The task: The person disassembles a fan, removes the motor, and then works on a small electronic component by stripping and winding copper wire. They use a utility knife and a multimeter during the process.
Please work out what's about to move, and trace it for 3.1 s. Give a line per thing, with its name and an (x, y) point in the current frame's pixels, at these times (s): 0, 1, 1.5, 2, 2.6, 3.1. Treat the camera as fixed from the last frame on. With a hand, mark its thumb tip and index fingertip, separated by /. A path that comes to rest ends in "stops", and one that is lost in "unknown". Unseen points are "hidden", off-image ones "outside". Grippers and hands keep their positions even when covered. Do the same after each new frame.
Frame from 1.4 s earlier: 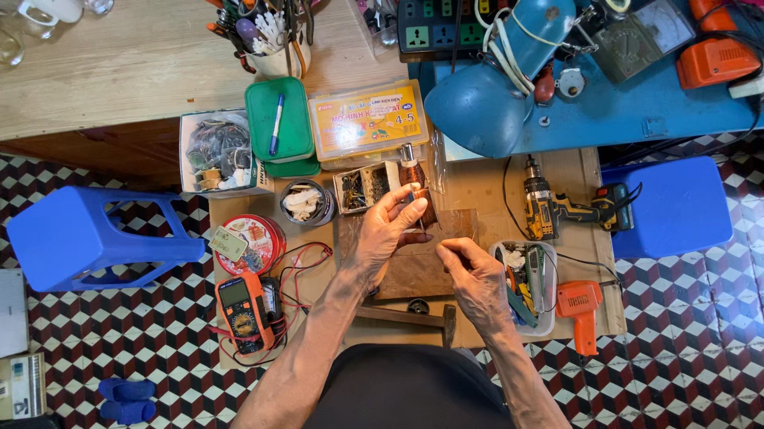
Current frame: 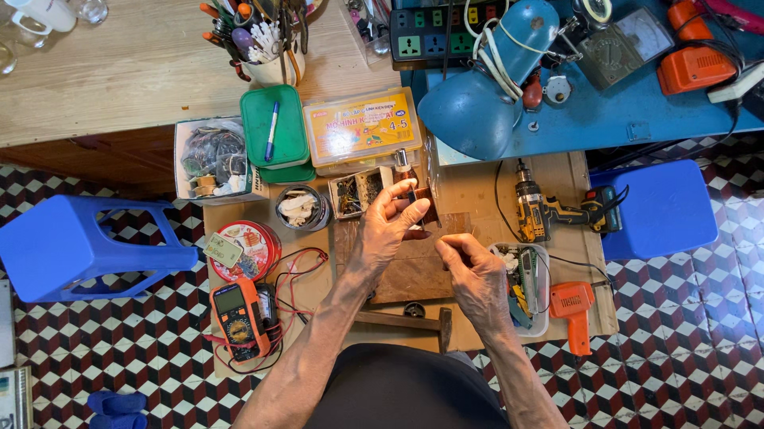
small dark coil bobbin with copper winding: (419, 213) (424, 243) (425, 245) (426, 244) (427, 253) (422, 239)
left hand: (424, 205)/(415, 181) (432, 246)/(429, 212) (432, 249)/(431, 213) (432, 253)/(432, 212) (432, 264)/(435, 221) (419, 239)/(422, 208)
right hand: (441, 248)/(438, 246) (449, 208)/(454, 203) (452, 212)/(457, 207) (450, 215)/(454, 210) (452, 220)/(454, 216) (443, 234)/(443, 232)

